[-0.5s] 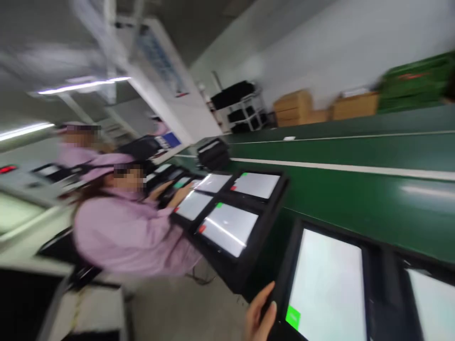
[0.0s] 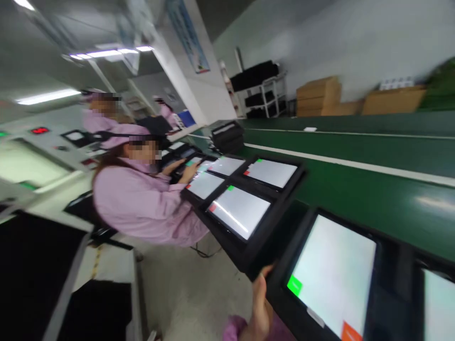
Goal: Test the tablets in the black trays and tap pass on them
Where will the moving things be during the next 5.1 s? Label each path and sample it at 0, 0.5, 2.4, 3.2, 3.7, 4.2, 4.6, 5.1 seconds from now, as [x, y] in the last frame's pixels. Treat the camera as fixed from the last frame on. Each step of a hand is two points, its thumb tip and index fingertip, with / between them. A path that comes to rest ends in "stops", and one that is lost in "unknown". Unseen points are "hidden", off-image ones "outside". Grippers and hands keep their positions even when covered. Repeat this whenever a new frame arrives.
black foam tray with two tablets: [395, 298] [396, 329] [397, 319] stops
clear screen protective film: [441, 311] [441, 311] outside outside outside outside outside outside
left hand: [260, 276]/[275, 269] [299, 253]/[294, 238] outside [416, 257]/[422, 248] [366, 234]/[362, 238] [368, 242]/[359, 243] [390, 293]/[389, 299] [386, 300]/[421, 320]

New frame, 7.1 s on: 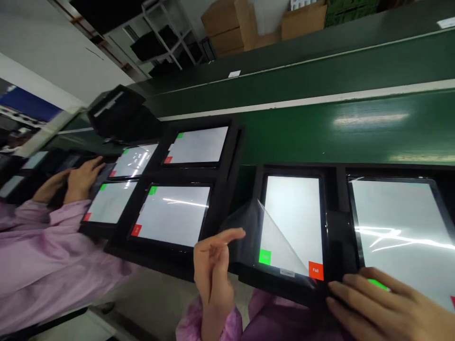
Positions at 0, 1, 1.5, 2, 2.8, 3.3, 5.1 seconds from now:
clear screen protective film: [274, 237] [298, 149] [302, 150] [287, 186] [298, 227] stops
left hand: [222, 243]/[226, 245] [228, 228]/[225, 211] [227, 246]/[238, 225] [221, 251]/[240, 228] [258, 291]/[262, 258] [275, 253]/[275, 226] [318, 180]/[318, 182]
right hand: [340, 311]/[316, 305] [318, 146]/[327, 144] [327, 153]/[340, 155] [316, 191]/[324, 191] [394, 330]/[351, 293] [416, 292]/[397, 263] [354, 177]/[362, 182]

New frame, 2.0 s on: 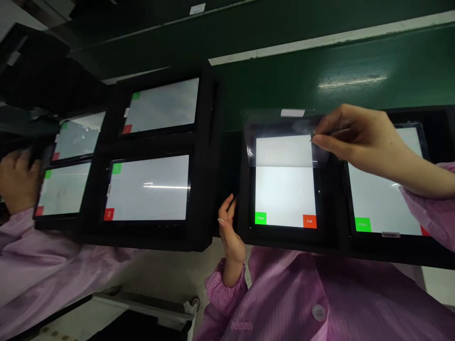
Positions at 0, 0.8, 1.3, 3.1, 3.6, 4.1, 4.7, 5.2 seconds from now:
clear screen protective film: [279, 139] [292, 184] stops
left hand: [213, 218]/[231, 196] [257, 247]/[258, 218] [270, 212]/[268, 188] [310, 135]/[309, 140] unknown
right hand: [311, 139]/[320, 139] [378, 251]/[344, 231] [394, 221]/[381, 201] [346, 128]/[352, 134] [353, 121]/[371, 129] [394, 114]/[394, 126] [406, 248]/[380, 235] [386, 247]/[364, 229]

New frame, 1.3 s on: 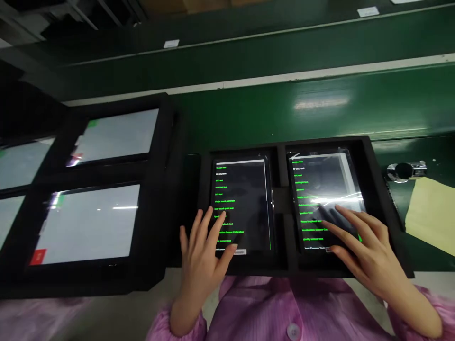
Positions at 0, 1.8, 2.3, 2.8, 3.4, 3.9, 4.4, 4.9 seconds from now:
left hand: [226, 238]/[224, 213] [262, 161]/[265, 163] unknown
right hand: [331, 238]/[320, 220] [292, 154]/[301, 158] [294, 149]/[312, 155] [317, 148]/[322, 155] [334, 266]/[319, 253] [325, 265]/[312, 247] [335, 258]/[317, 240] [334, 201]/[315, 187]

